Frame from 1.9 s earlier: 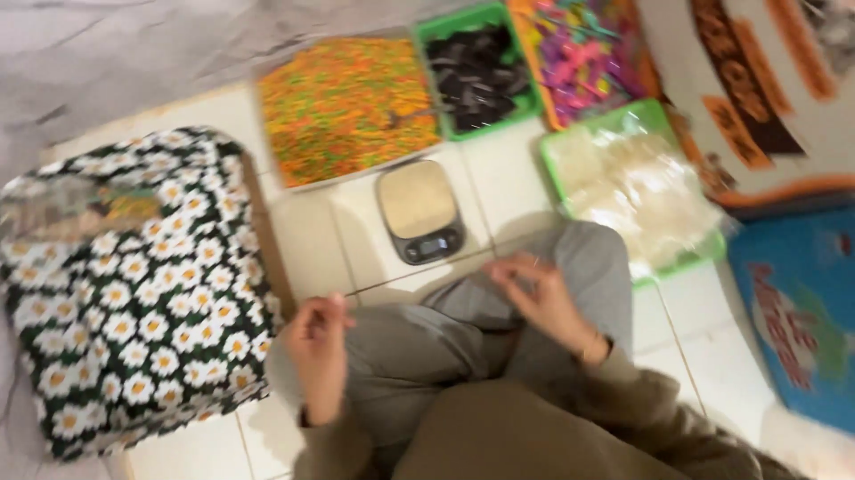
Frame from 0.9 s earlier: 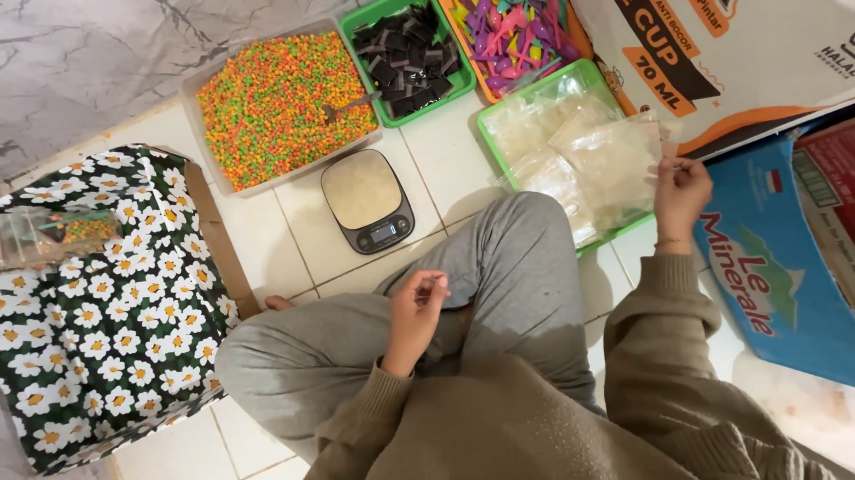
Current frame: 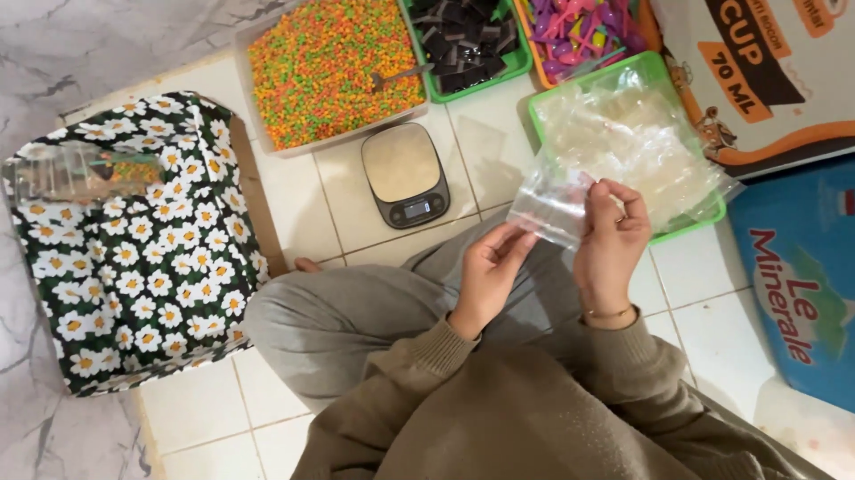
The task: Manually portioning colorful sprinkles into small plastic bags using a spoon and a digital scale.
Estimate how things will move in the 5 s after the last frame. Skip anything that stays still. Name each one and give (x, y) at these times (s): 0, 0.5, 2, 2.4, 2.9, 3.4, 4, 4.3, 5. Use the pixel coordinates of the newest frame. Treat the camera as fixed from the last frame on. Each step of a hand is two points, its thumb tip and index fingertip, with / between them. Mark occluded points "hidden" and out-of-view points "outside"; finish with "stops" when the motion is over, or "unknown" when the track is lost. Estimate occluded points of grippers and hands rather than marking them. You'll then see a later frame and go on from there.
small clear zip bag: (554, 197) (529, 203) (481, 215) (491, 228) (494, 224) (507, 194) (473, 116) (465, 111) (445, 135)
left hand: (533, 237)/(532, 219) (509, 238)/(507, 223) (500, 237)/(493, 214) (499, 252)/(494, 196) (512, 248)/(498, 192) (521, 217)/(520, 168) (496, 133)/(470, 88) (490, 125)/(460, 87) (477, 145)/(437, 106)
right hand: (603, 185)/(606, 184) (573, 199)/(576, 200) (499, 230)/(488, 212) (504, 229)/(499, 229) (509, 218)/(511, 236) (537, 197)/(517, 179) (589, 55)/(593, 51) (576, 55)/(585, 57) (550, 66)/(554, 66)

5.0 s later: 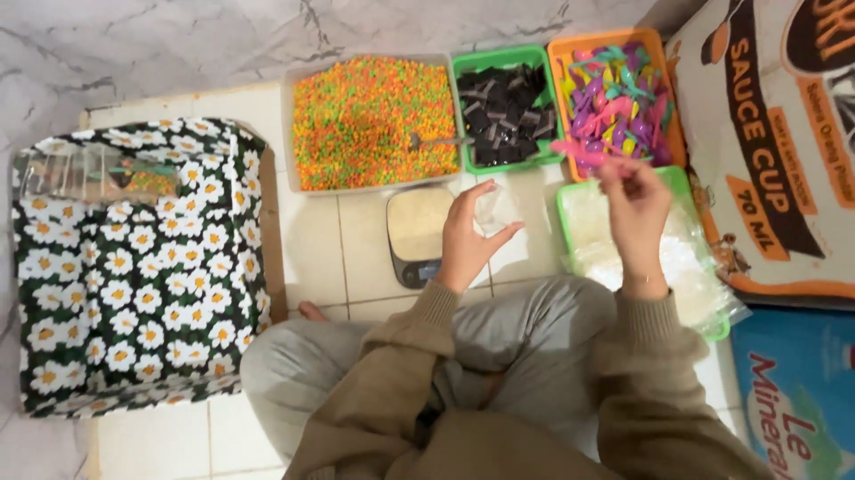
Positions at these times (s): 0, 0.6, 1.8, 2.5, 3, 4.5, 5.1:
small clear zip bag: (492, 211) (455, 234) (350, 146) (353, 147) (348, 139) stops
metal spoon: (440, 141) (440, 141) (420, 139) (417, 114) (369, 101) (395, 87) (321, 112)
small pink plastic spoon: (583, 153) (452, 250) hidden hidden hidden hidden hidden
left hand: (521, 226)/(490, 183) (488, 256)/(453, 204) (390, 154)/(338, 128) (388, 157)/(340, 130) (377, 147)/(332, 125) (375, 145)/(332, 123) (371, 139)/(327, 121)
right hand: (602, 167)/(606, 168) (469, 245)/(461, 239) (434, 132)/(435, 151) (464, 96)/(455, 106) (422, 77)/(412, 90) (446, 66)/(436, 75) (360, 118)/(354, 114)

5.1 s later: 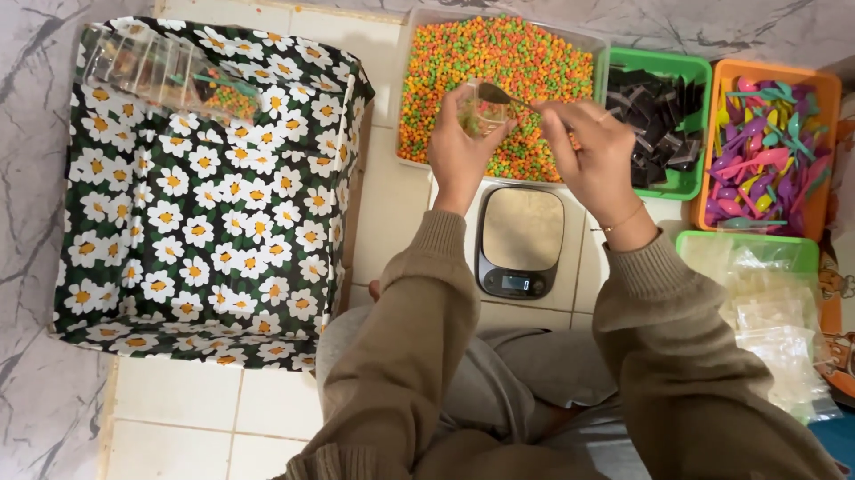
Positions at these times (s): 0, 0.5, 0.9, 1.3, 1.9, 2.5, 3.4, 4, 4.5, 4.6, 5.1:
metal spoon: (526, 104) (573, 121) (566, 112) (579, 71) (524, 100) (539, 106) (587, 120) (584, 100) (555, 81) (540, 88) (510, 113)
left hand: (512, 125)/(472, 88) (513, 123)/(471, 88) (509, 119)/(471, 91) (510, 127)/(470, 94) (510, 124)/(467, 87) (523, 136)/(493, 82) (513, 122)/(470, 80) stops
right hand: (545, 114)/(539, 105) (594, 112)/(582, 119) (615, 108)/(597, 112) (652, 56)/(627, 66) (550, 111)/(546, 106) (569, 81)/(555, 101) (616, 106)/(599, 125) (647, 86)/(621, 94) (618, 61)/(589, 71) (584, 75)/(566, 89) (528, 110)/(522, 108)

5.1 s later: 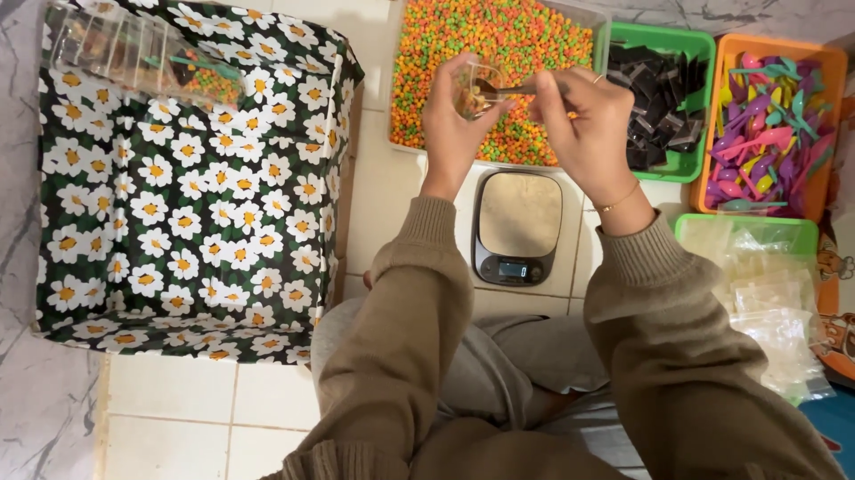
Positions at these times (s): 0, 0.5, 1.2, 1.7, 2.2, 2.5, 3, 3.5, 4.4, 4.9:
small clear zip bag: (478, 88) (483, 83) (485, 85) (516, 72) (517, 81) (522, 77) (524, 80) (494, 74) (484, 82) (481, 84)
metal spoon: (516, 91) (580, 51) (571, 78) (565, 94) hidden hidden hidden hidden (553, 103) (580, 81)
left hand: (513, 108)/(473, 59) (517, 103)/(470, 51) (519, 100)/(469, 53) (480, 78)/(487, 53) (483, 79)/(495, 71) (486, 81)/(495, 76) (489, 79)/(495, 75) (513, 104)/(476, 39) (512, 103)/(472, 52) (509, 104)/(467, 53)
right hand: (535, 88)/(528, 86) (652, 47)/(618, 48) (503, 127)/(515, 99) (539, 86)/(542, 78) (541, 91)/(543, 77) (549, 85)/(550, 75) (552, 77)/(558, 71) (505, 107)/(513, 90) (596, 86)/(583, 101) (642, 64)/(625, 77)

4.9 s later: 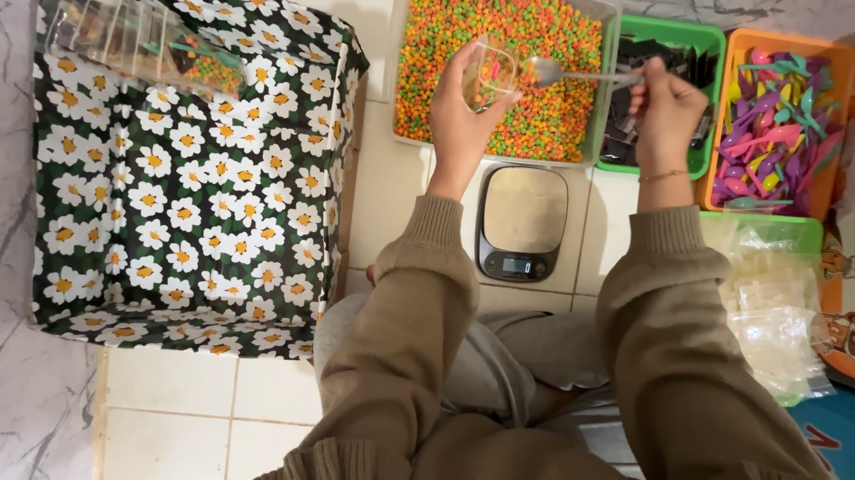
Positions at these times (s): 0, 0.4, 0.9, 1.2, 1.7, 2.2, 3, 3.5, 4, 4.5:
small clear zip bag: (490, 77) (488, 76) (487, 74) (485, 72) (485, 73) (488, 73) (490, 71) (512, 76) (546, 63) (544, 70)
metal spoon: (590, 76) (602, 26) (620, 48) (574, 93) (602, 58) (563, 57) (575, 107) stops
left hand: (518, 98)/(477, 44) (514, 98)/(474, 46) (513, 94)/(475, 43) (511, 94)/(474, 44) (511, 96)/(473, 47) (511, 96)/(474, 46) (523, 91)/(477, 43) (541, 99)/(490, 42) (501, 83)/(513, 74) (497, 87)/(506, 87)
right hand: (656, 61)/(637, 73) (705, 4)/(670, 19) (684, 38)/(663, 55) (610, 79)/(594, 98) (681, 54)/(655, 63) (632, 57)/(616, 59) (634, 102)/(613, 119) (539, 87)/(544, 78) (589, 58)/(593, 52) (591, 57)/(591, 52)

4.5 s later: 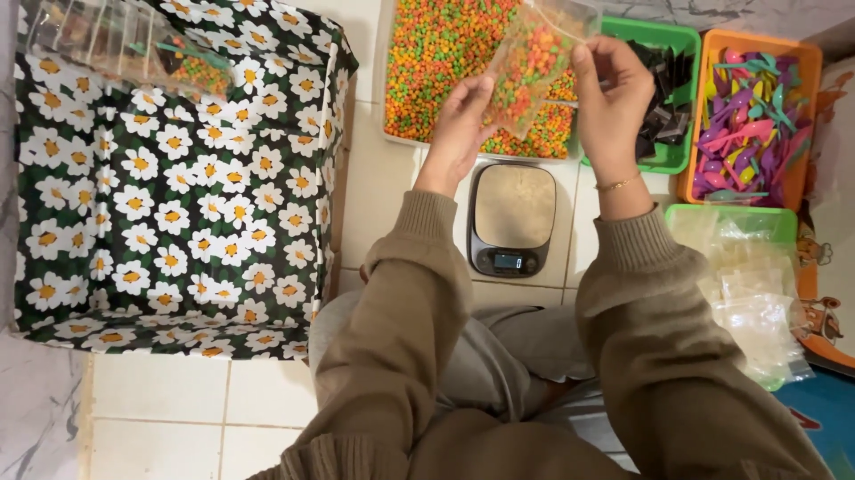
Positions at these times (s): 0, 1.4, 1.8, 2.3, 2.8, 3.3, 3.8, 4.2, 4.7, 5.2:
small clear zip bag: (534, 63) (548, 93) (555, 80) (553, 148) (542, 225) (532, 217) (535, 219) (535, 219) (535, 219) (529, 200)
left hand: (486, 84)/(495, 85) (487, 95)/(489, 76) (535, 99)/(537, 55) (530, 127)/(539, 119) (469, 168)/(466, 149) (437, 186)/(427, 167) (438, 187)/(427, 169) (436, 183)/(426, 165) (439, 190)/(429, 164) (541, 238)/(539, 170)
right hand: (578, 52)/(577, 48) (581, 90)/(572, 86) (573, 88)/(565, 77) (574, 162)/(582, 144) (574, 219)/(573, 216) (560, 218)/(559, 220) (680, 284)/(685, 285) (689, 298)/(694, 302) (681, 297)/(687, 300) (662, 297)/(666, 299)

